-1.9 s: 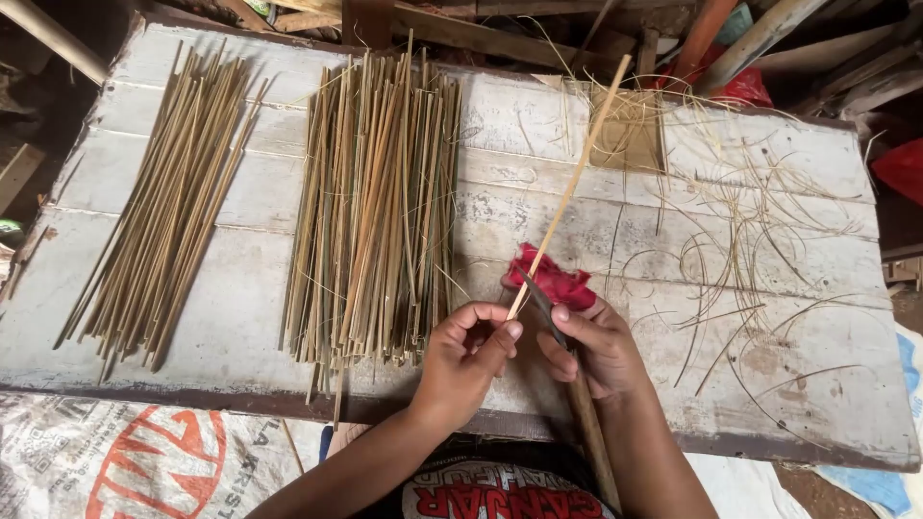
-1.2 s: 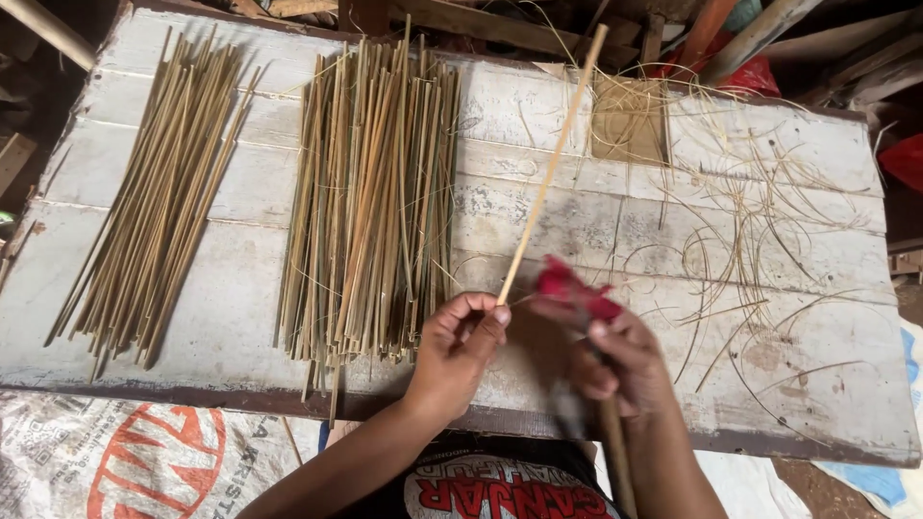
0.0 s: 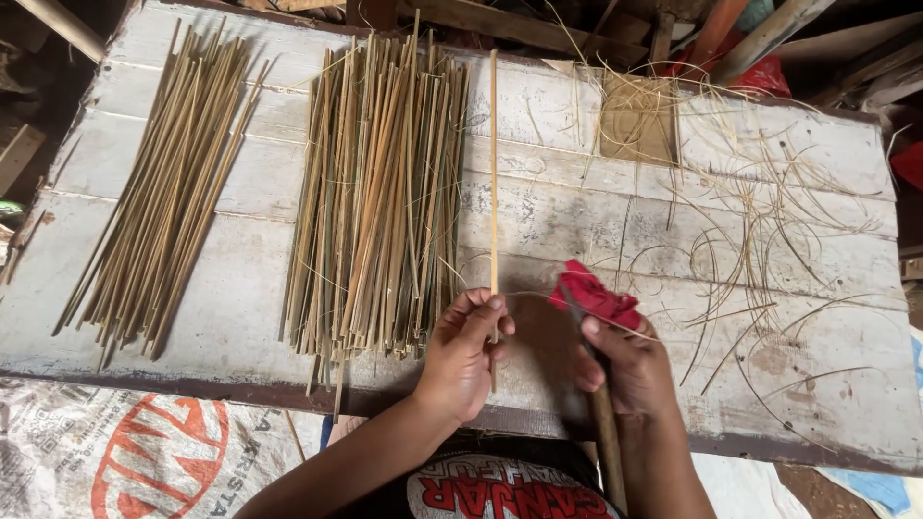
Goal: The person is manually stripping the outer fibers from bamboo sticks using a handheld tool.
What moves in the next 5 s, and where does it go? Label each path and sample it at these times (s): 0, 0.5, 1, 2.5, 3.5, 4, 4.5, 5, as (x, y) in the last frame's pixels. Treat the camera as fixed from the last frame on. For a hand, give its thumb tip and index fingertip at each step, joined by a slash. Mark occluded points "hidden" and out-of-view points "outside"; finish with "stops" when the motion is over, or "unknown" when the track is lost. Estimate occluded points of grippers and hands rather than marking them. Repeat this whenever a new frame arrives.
long-handled knife: (601, 399) (640, 395) (716, 370) (695, 358) (539, 413) (550, 414) (564, 413) (651, 369)
thin bamboo stick: (493, 219) (603, 328) (717, 296) (588, 311) (545, 285) (545, 281) (541, 303) (540, 295)
left hand: (501, 301)/(498, 307) (534, 366)/(537, 374) (480, 384)/(471, 388) (484, 381)/(496, 365) (469, 355)/(480, 368) (467, 369)/(486, 361) (471, 378)/(490, 375) (456, 385)/(468, 376)
right hand: (587, 324)/(575, 302) (632, 318)/(605, 261) (751, 284)/(731, 270) (701, 262)/(685, 227) (492, 356)/(480, 343) (501, 355)/(488, 301) (516, 355)/(504, 309) (643, 290)/(648, 299)

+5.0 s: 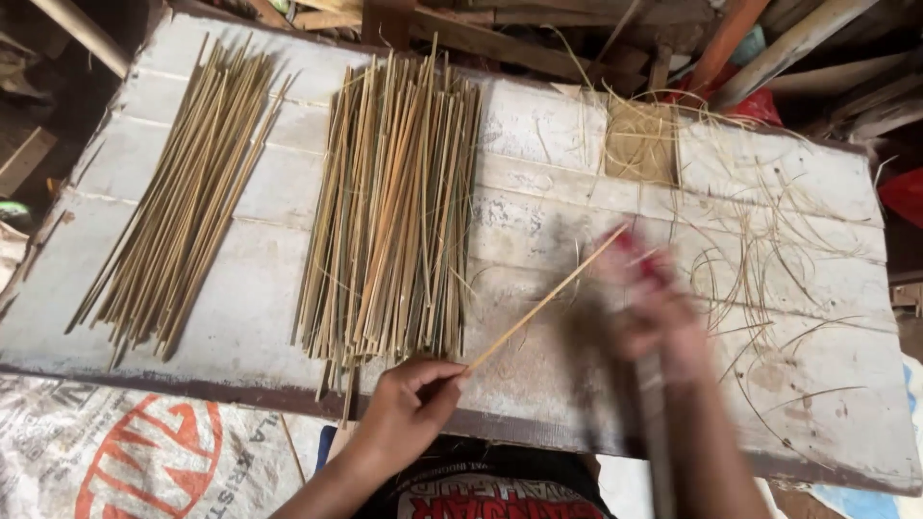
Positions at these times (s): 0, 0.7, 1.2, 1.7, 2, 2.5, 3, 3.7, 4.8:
long-handled knife: (649, 378) (561, 414) (549, 415) (554, 412) (719, 375) (667, 370) (652, 377) (596, 396) (608, 394)
thin bamboo stick: (544, 303) (551, 308) (544, 319) (560, 307) (559, 329) (563, 316) (560, 313) (563, 306) (504, 354)
left hand: (461, 390)/(473, 381) (474, 381)/(485, 371) (468, 378)/(478, 374) (476, 367)/(482, 360) (446, 393)/(456, 392) (457, 372)/(459, 372) (454, 362)/(460, 355) (463, 352)/(465, 361) (480, 378)/(482, 382)
right hand: (641, 301)/(646, 310) (522, 358)/(498, 320) (509, 364)/(486, 340) (516, 362)/(493, 344) (719, 263)/(711, 262) (653, 283)/(621, 254) (629, 295)/(613, 289) (573, 321)/(551, 269) (586, 323)/(564, 288)

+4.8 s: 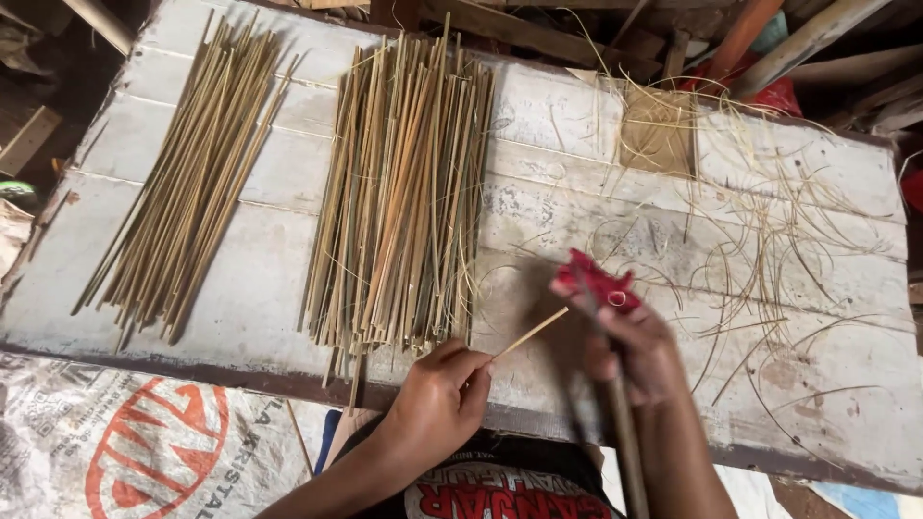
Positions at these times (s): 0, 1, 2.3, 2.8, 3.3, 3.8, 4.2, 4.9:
long-handled knife: (617, 389) (669, 390) (639, 423) (659, 397) (558, 419) (593, 409) (587, 406) (643, 386)
thin bamboo stick: (512, 346) (506, 252) (516, 337) (543, 323) (553, 323) (538, 326) stops
left hand: (487, 370)/(489, 374) (498, 289)/(511, 298) (516, 346)/(519, 341) (488, 365)/(490, 363) (495, 369)/(504, 374) (481, 376)/(487, 376) (486, 379)/(499, 362) (484, 377)/(497, 369)
right hand: (598, 317)/(575, 281) (675, 321)/(662, 261) (622, 323)/(603, 290) (641, 323)/(641, 242) (522, 368)/(502, 355) (560, 340)/(542, 302) (545, 338)/(531, 307) (622, 307)/(621, 319)

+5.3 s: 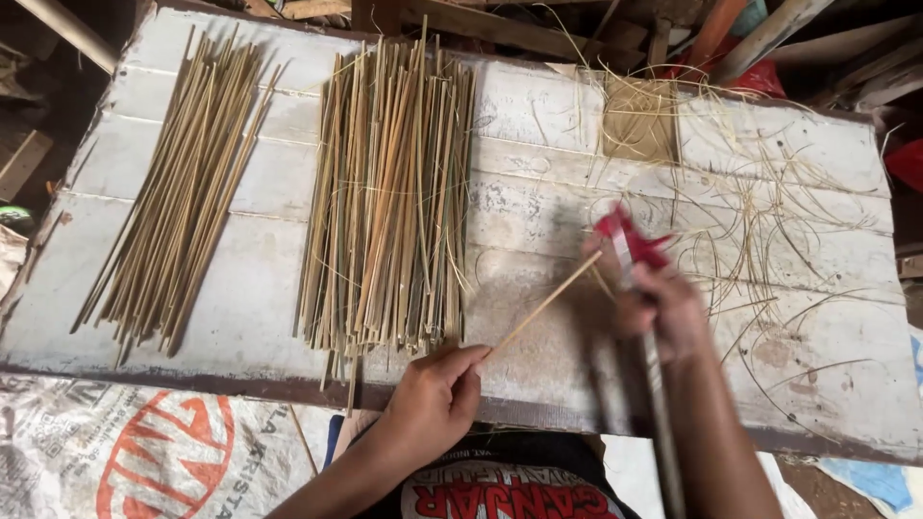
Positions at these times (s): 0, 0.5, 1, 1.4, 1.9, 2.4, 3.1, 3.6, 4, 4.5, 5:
long-handled knife: (650, 360) (636, 376) (553, 404) (567, 402) (575, 394) (612, 390) (554, 400) (584, 392) (653, 380) (618, 383) (563, 395)
thin bamboo stick: (534, 314) (534, 314) (533, 314) (482, 352) (447, 372) (424, 391) (424, 373) (419, 370) (484, 184) (545, 294) (564, 278)
left hand: (477, 372)/(493, 350) (481, 376)/(501, 362) (482, 369)/(509, 353) (478, 357)/(493, 358) (480, 354)/(480, 358) (485, 362)/(481, 364) (487, 324)/(488, 332) (469, 336)/(466, 364) (455, 261)/(441, 244) (508, 324)/(526, 320) (487, 348)/(501, 354)
right hand: (631, 276)/(628, 247) (612, 289)/(615, 289) (514, 361)/(493, 337) (531, 343)/(501, 305) (542, 331)/(527, 313) (585, 309)/(573, 288) (520, 349)/(498, 323) (559, 327)/(551, 302) (701, 295)/(628, 269) (616, 295)/(583, 269) (526, 335)/(508, 318)

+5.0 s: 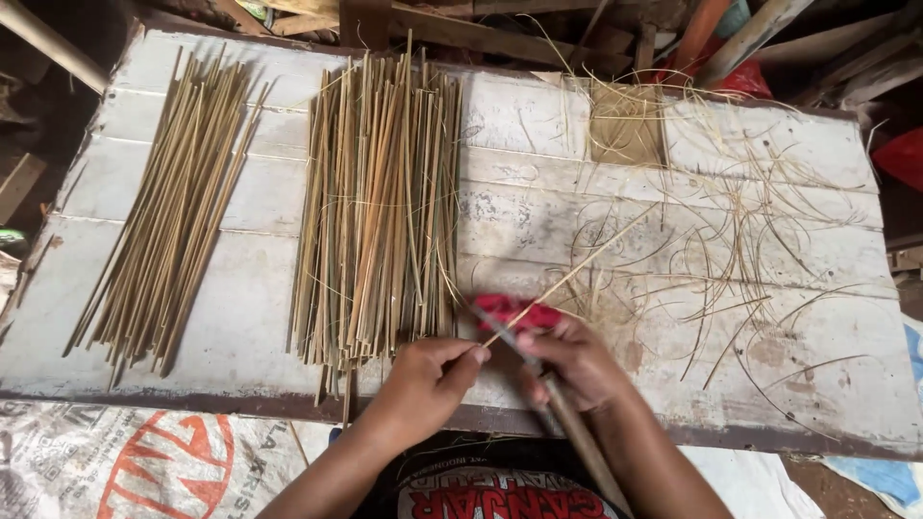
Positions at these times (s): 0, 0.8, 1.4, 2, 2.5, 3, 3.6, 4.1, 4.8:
long-handled knife: (558, 404) (546, 401) (547, 396) (684, 330) (431, 290) (419, 273) (673, 339) (651, 392) (550, 422)
thin bamboo stick: (555, 285) (538, 285) (543, 283) (472, 301) (207, 227) hidden hidden hidden hidden
thin bamboo stick: hidden hidden hidden hidden hidden hidden (371, 181) (403, 210) (570, 289)
left hand: (481, 359)/(495, 364) (466, 355)/(475, 368) (463, 351)/(472, 342) (374, 392)/(386, 378) (196, 306)/(194, 294) (177, 282)/(118, 259) (341, 259)/(326, 236) (397, 264)/(415, 281) (478, 355)/(483, 364)
right hand: (519, 344)/(501, 327) (501, 351)/(482, 332) (507, 346)/(498, 335) (693, 234)/(665, 211) (300, 187)/(293, 173) (305, 175)/(301, 159) (674, 264)/(676, 271) (656, 328)/(638, 320) (509, 366)/(488, 346)

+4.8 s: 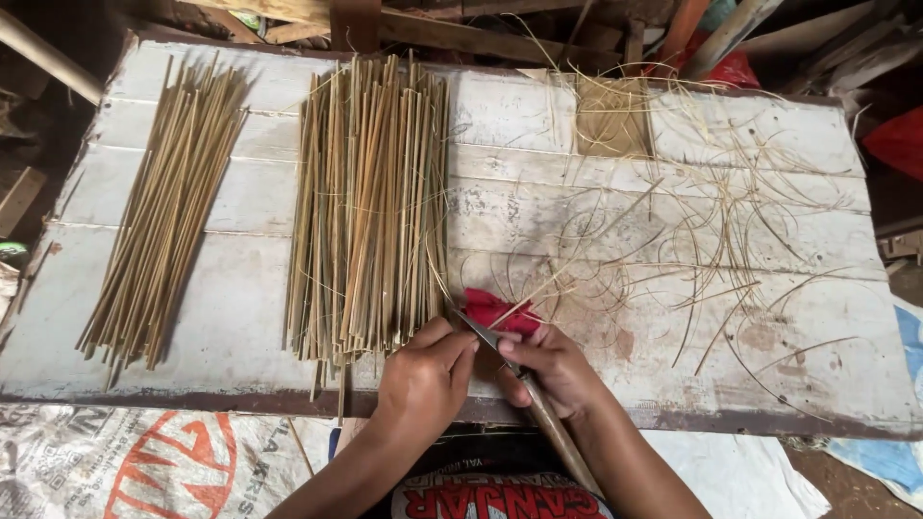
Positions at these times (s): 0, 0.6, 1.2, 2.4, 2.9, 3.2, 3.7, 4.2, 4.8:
long-handled knife: (539, 405) (718, 352) (704, 364) (691, 359) (633, 387) (639, 375) (664, 364) (680, 339) (639, 368)
thin bamboo stick: (555, 274) (554, 314) (564, 311) (573, 296) (565, 292) (560, 274) (560, 263) (567, 288) (544, 289)
left hand: (468, 342)/(473, 351) (435, 376)/(444, 382) (452, 382)/(462, 381) (456, 390)/(476, 369) (463, 383)/(480, 373) (457, 367)/(472, 359) (446, 364)/(461, 353) (447, 369)/(462, 360) (428, 362)/(452, 348)
right hand: (499, 352)/(478, 333) (719, 252)/(711, 195) (684, 255)/(659, 225) (646, 249)/(640, 247) (591, 296)/(580, 279) (579, 261)/(589, 227) (634, 277)/(638, 216) (670, 237)/(649, 229) (609, 271)/(616, 280)

